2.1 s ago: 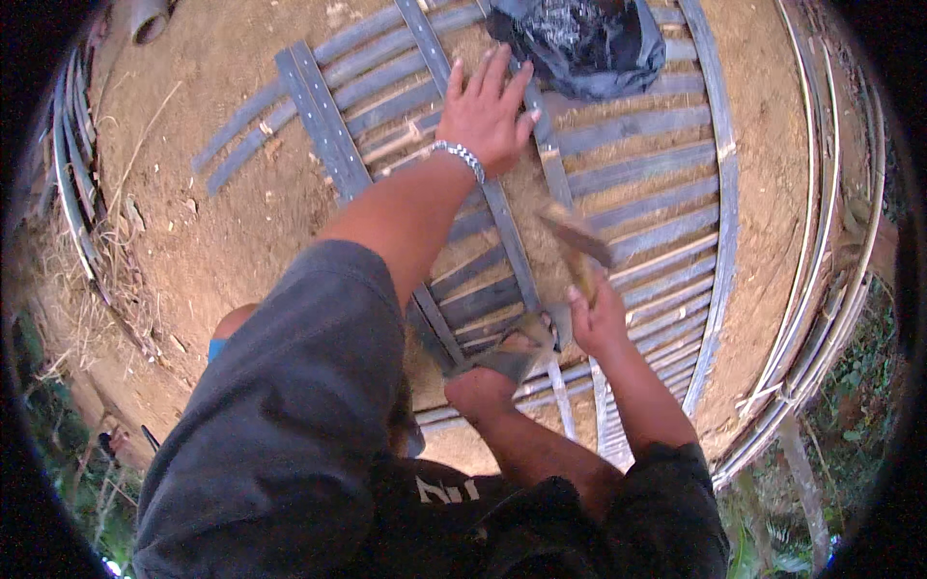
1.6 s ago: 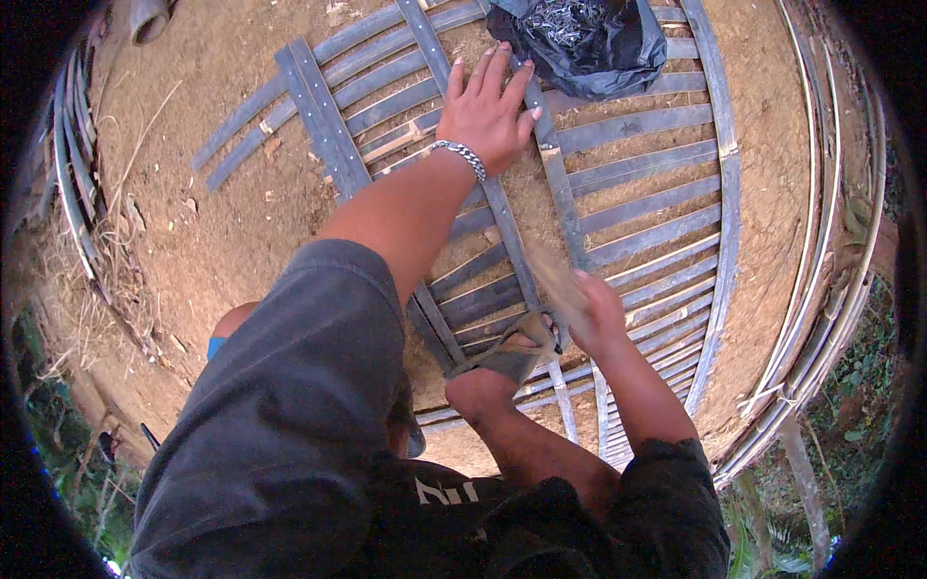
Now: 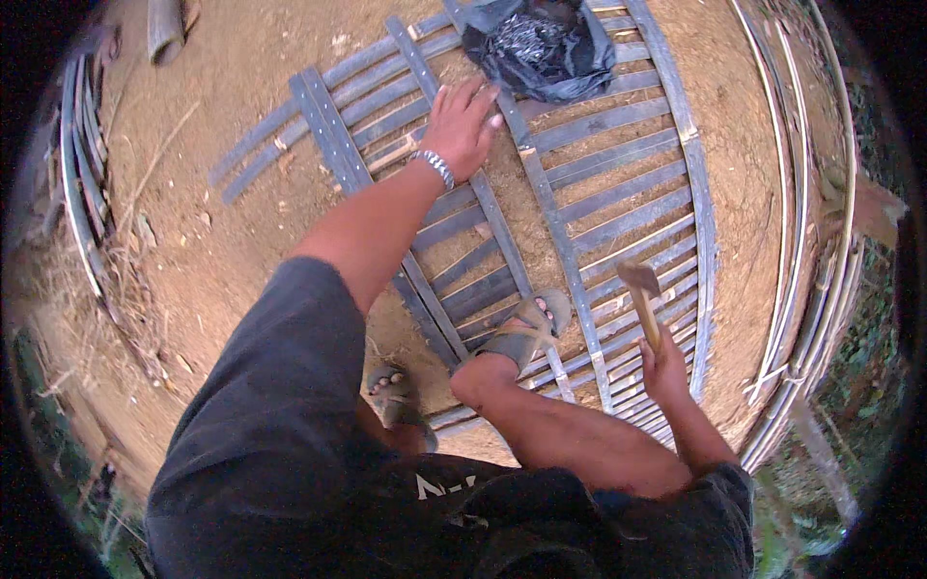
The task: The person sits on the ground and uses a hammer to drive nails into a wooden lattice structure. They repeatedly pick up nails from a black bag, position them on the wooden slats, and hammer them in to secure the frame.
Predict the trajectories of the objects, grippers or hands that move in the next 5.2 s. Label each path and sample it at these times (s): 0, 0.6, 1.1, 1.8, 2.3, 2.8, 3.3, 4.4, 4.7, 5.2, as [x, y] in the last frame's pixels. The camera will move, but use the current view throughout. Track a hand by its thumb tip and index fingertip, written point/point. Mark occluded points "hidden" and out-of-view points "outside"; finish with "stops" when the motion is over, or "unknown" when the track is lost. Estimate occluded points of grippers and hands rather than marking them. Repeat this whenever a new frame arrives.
hatchet with wooden handle: [643, 304] [612, 362] [590, 366] [610, 355] [477, 216] [418, 198] [427, 198] [435, 189] stops
small metal nails: hidden hidden hidden hidden [396, 269] [403, 266] [404, 265] [410, 278] [426, 277] [450, 266]
left hand: [498, 126]/[495, 97] [476, 208]/[483, 193] [537, 63]/[535, 55] [500, 93]/[487, 83] [404, 268]/[392, 257] [409, 262]/[399, 254] [407, 264]/[404, 259] [422, 278]/[418, 264] [434, 279]/[434, 270] [458, 268]/[449, 265]
right hand: [642, 348]/[649, 325] [590, 396]/[597, 386] [570, 402]/[577, 393] [590, 395]/[594, 387] [510, 268]/[507, 239] [441, 246]/[446, 228] [442, 248]/[446, 226] [440, 241]/[444, 223] stops

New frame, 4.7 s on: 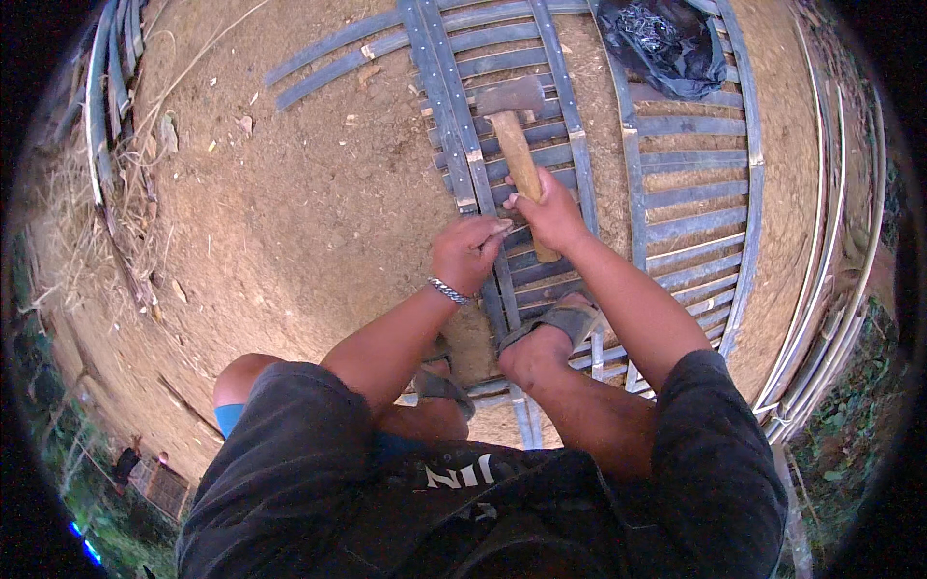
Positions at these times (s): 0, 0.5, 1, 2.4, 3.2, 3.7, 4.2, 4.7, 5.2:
hatchet with wooden handle: [516, 145] [524, 144] [538, 131] [533, 66] [505, 135] [507, 132] [502, 130] [501, 130] [511, 135]
small metal nails: [495, 232] [523, 224] hidden [508, 203] [482, 202] [484, 199] [474, 201] [475, 197] [484, 197]
left hand: [502, 235]/[506, 225] [530, 228]/[524, 223] [534, 243]/[533, 232] [522, 204]/[514, 202] [486, 198]/[478, 200] [487, 195]/[482, 196] [479, 196]/[475, 198] [479, 194]/[475, 196] [486, 194]/[482, 196]
right hand: [511, 198]/[514, 177] [518, 196]/[518, 176] [545, 183]/[541, 164] [537, 112]/[542, 101] [524, 185]/[528, 165] [524, 183]/[528, 166] [520, 179]/[524, 163] [519, 180]/[525, 163] [532, 188]/[530, 167]

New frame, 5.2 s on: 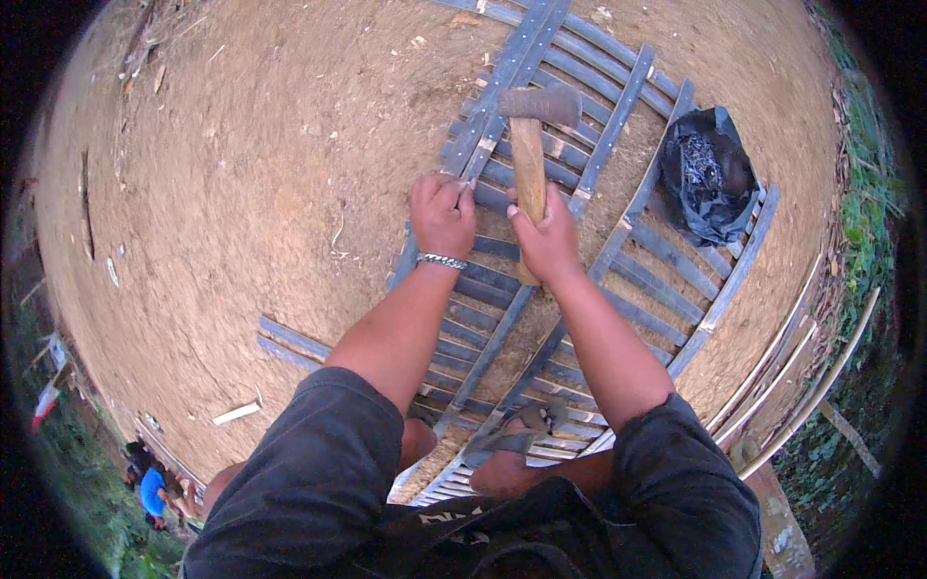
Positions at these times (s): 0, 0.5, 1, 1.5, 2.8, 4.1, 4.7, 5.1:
hatchet with wooden handle: [529, 155] [519, 214] [527, 205] [519, 209] [576, 126] [517, 215] [519, 214] [509, 215]
small metal nails: [465, 187] [466, 187] [466, 186] [469, 186] [446, 186] stops
left hand: [468, 186]/[465, 184] [468, 192]/[464, 188] [469, 192]/[464, 194] [471, 192]/[465, 191] [451, 192]/[436, 174] [470, 193]/[464, 188] stops
right hand: [512, 209]/[523, 192] [540, 257]/[540, 220] [545, 256]/[543, 216] [544, 258]/[542, 220] [563, 179]/[570, 151] [531, 267]/[536, 232] [538, 263]/[536, 220] [540, 263]/[532, 219]

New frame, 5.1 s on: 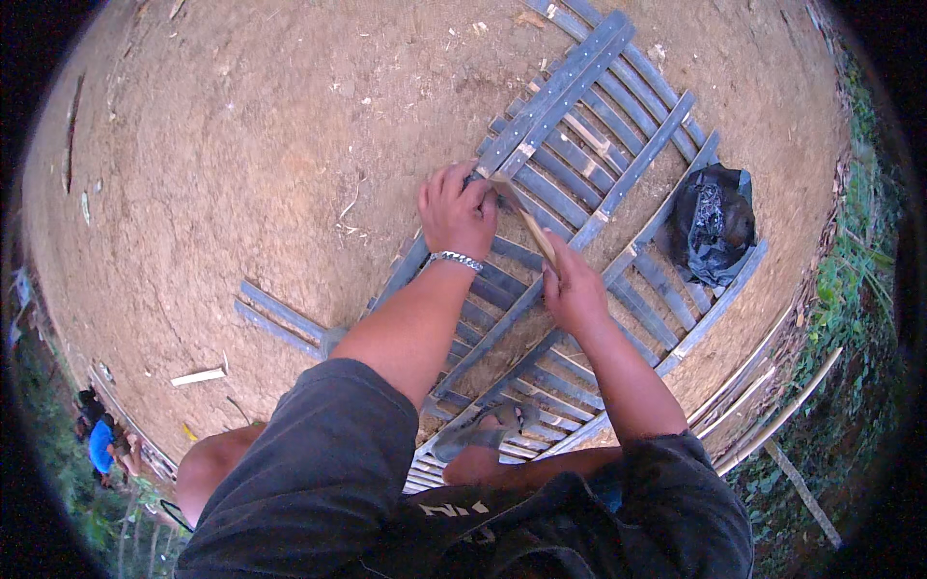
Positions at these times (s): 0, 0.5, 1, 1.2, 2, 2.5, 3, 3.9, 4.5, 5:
hatchet with wooden handle: [527, 220] [532, 221] [535, 226] [541, 220] [577, 212] [558, 236] [533, 210] [611, 184] [622, 276] [621, 268]
small metal nails: [475, 177] [474, 179] [477, 179] [477, 178] hidden hidden hidden hidden hidden [666, 208]
left hand: [486, 197]/[484, 184] [487, 198]/[484, 188] [484, 201]/[484, 191] [491, 197]/[486, 189] [445, 165]/[419, 156] [445, 170]/[421, 157] [447, 170]/[426, 156] [447, 171]/[429, 156] [436, 162]/[416, 154] [664, 214]/[669, 203]
right hand: [547, 271]/[550, 229] [548, 268]/[551, 226] [552, 273]/[554, 228] [555, 271]/[557, 225] [571, 271]/[586, 235] [563, 278]/[567, 238] [570, 269]/[570, 229] [593, 244]/[603, 221] [602, 317]/[615, 308] [589, 312]/[601, 307]

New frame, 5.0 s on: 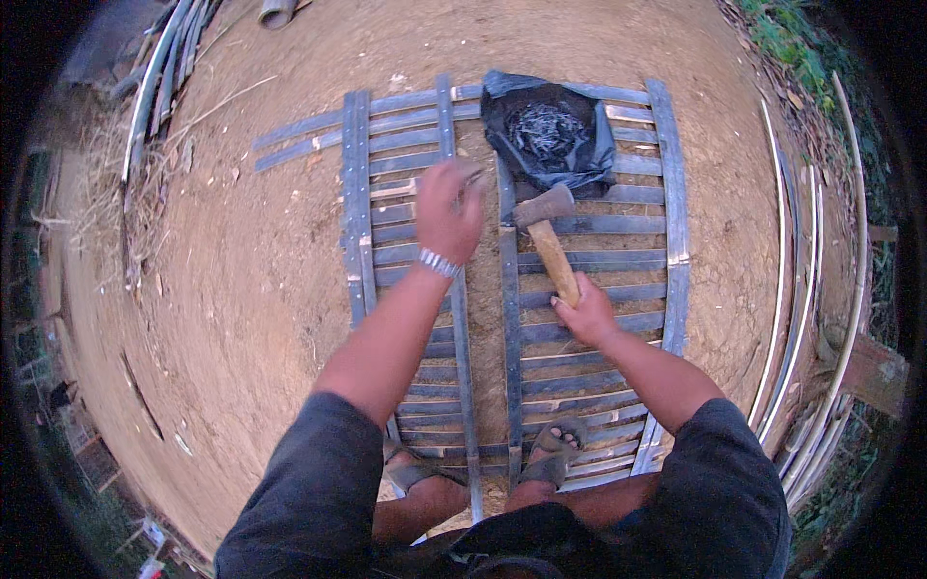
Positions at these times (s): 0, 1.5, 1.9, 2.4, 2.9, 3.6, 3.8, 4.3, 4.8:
hatchet with wooden handle: [549, 243] [569, 234] [569, 238] [567, 245] [467, 281] [457, 278] [453, 279] [440, 282] [422, 277]
small metal nails: [472, 177] [347, 294] [338, 296] [361, 283] [363, 284] [357, 284] [355, 286] [364, 282] [375, 280]
left hand: [475, 182]/[471, 170] [348, 285]/[347, 288] [342, 290]/[338, 293] [365, 281]/[360, 284] [369, 282]/[364, 282] [365, 282]/[361, 279] [364, 283]/[361, 280] [369, 283]/[363, 280] [380, 287]/[372, 282]
right hand: [551, 302]/[566, 287] [570, 293]/[579, 279] [567, 292]/[578, 279] [569, 300]/[580, 286] [485, 335]/[498, 317] [476, 334]/[486, 316] [473, 335]/[484, 316] [470, 332]/[479, 311] [457, 302]/[438, 274]

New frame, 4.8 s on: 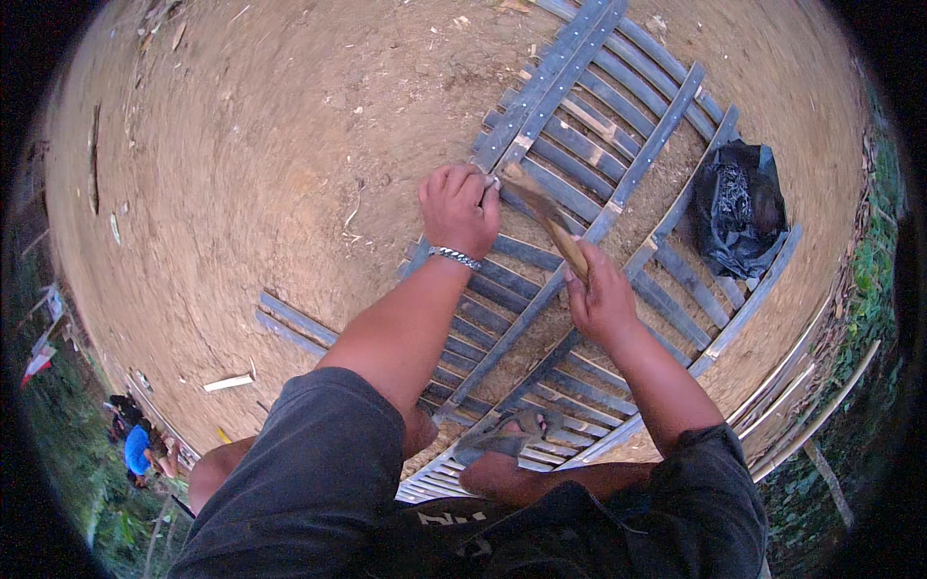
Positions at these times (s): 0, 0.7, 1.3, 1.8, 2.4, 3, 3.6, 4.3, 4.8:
hatchet with wooden handle: [550, 221] [550, 217] [561, 223] [580, 192] [547, 211] [540, 207] [626, 227] [585, 192] [539, 215]
left hand: [488, 191]/[485, 182] [492, 189]/[485, 180] [492, 191]/[485, 179] [490, 182]/[483, 172] [449, 174]/[433, 159] stops
right hand: [568, 272]/[573, 235] [577, 273]/[577, 231] [575, 271]/[576, 229] [585, 260]/[596, 225] [580, 274]/[577, 231] [585, 265]/[576, 222] [585, 267]/[587, 226] [568, 266]/[583, 230] [557, 270]/[566, 240]

